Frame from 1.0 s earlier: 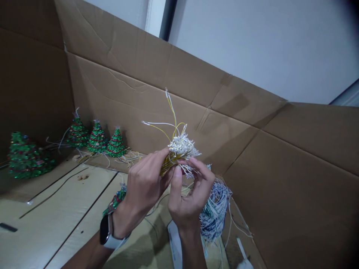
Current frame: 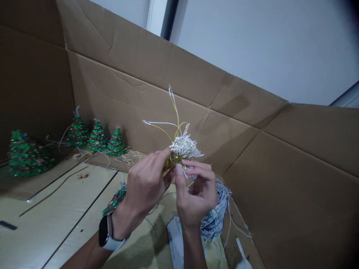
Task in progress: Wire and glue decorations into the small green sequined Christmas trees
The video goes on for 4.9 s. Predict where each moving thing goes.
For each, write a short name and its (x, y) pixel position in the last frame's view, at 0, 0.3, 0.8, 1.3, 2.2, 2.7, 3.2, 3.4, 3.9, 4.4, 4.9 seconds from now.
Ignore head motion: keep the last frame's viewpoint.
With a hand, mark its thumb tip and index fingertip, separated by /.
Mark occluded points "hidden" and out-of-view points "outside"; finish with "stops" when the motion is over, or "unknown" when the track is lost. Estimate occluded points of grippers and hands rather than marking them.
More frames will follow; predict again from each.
large bundle of yellow and white wires: (176, 158) (176, 159) (178, 166) (176, 190) (182, 214) (187, 216) (186, 221) (186, 231) (186, 219) (190, 240) (192, 248)
small bunch of yellow and white wires: hidden hidden hidden hidden hidden hidden hidden hidden (203, 187) (212, 198) (225, 201)
left hand: (174, 163)/(173, 152) (176, 166)/(174, 155) (180, 170)/(177, 157) (186, 169)/(188, 177) (192, 165)/(194, 187) (195, 168)/(201, 189) (195, 171)/(199, 187) (196, 174)/(200, 188) (198, 172)/(197, 195) (210, 188)/(209, 223) (217, 199)/(211, 227)
right hand: (180, 169)/(186, 173) (179, 171)/(185, 171) (184, 166)/(180, 163) (187, 168)/(182, 167) (199, 167)/(193, 169) (206, 169)/(202, 167) (203, 176)/(200, 175) (200, 182)/(197, 174) (198, 184)/(194, 185) (232, 177)/(221, 184) (269, 174)/(254, 175)

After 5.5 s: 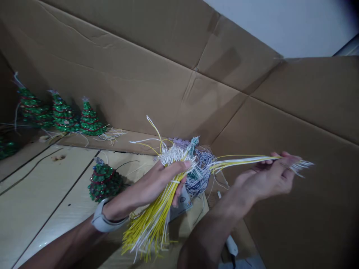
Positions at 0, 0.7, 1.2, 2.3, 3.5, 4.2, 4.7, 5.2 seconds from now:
large bundle of yellow and white wires: (163, 200) (161, 182) (197, 162) stops
small bunch of yellow and white wires: (255, 160) (295, 176) (299, 181) (180, 173) (171, 155) (171, 154) (171, 155) (172, 158)
left hand: (190, 162)/(184, 191) (190, 151)/(180, 157) unknown
right hand: (277, 129)/(252, 132) outside/(332, 176) (351, 180)/(328, 173) (179, 166)/(179, 160) (169, 149)/(172, 144) (171, 148)/(170, 143) (169, 149)/(170, 146) (168, 153)/(171, 149)

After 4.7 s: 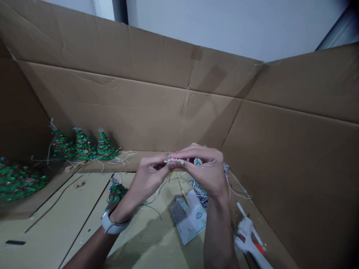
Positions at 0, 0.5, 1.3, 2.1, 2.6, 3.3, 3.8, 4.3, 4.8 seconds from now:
small bunch of yellow and white wires: (175, 164) (177, 167) (179, 169) (172, 185) (70, 217) outside outside outside outside
left hand: (180, 163)/(183, 160) (177, 162)/(184, 160) (177, 163)/(183, 162) (184, 167)/(182, 178) (91, 192)/(90, 197) outside/(31, 262) outside outside outside
right hand: (172, 159)/(171, 155) (172, 163)/(172, 158) (173, 164)/(174, 160) (173, 150)/(175, 145) (153, 168)/(151, 166) outside unknown

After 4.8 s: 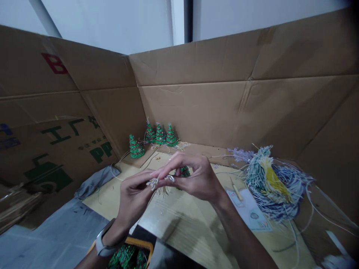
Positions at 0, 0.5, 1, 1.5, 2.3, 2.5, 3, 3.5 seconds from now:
left hand: (167, 181)/(166, 175) (166, 178)/(166, 173) (165, 177)/(168, 173) (169, 178)/(170, 175) (170, 179)/(171, 178) (171, 180)/(171, 177) (172, 181)/(172, 181) (172, 183)/(172, 183)
right hand: (156, 185)/(159, 178) (155, 183)/(154, 180) (155, 179)/(156, 177) (156, 182)/(154, 182) (157, 183)/(155, 185) stops

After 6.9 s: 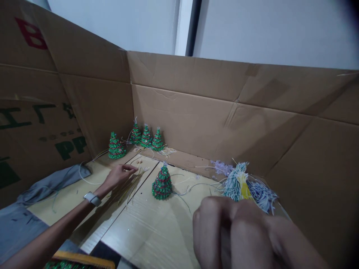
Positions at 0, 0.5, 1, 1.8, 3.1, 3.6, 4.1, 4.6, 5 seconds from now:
small bunch of yellow and white wires: (125, 188) (132, 187) stops
single yellow and white LED wire: hidden hidden (128, 145) (189, 175) (187, 160) (206, 150) (227, 145) (253, 147) (210, 151)
left hand: (138, 170)/(136, 170) (136, 164)/(134, 166) (129, 152)/(127, 151) (182, 190)/(182, 192) (177, 194)/(175, 191) (159, 171)/(154, 167) (171, 186)/(167, 174) (169, 187)/(167, 171) (169, 190)/(168, 175)

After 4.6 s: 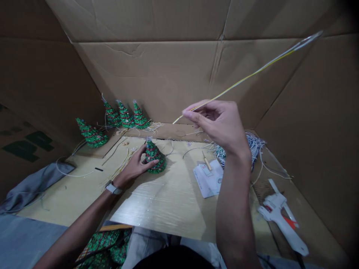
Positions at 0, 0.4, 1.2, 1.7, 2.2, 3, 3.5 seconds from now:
single yellow and white LED wire: (238, 83) (189, 109) (191, 170) stops
left hand: (158, 160)/(154, 146) (159, 163)/(155, 149) (157, 166)/(153, 150) stops
right hand: (181, 112)/(184, 115) (163, 138)/(164, 139) (169, 165)/(167, 164) stops

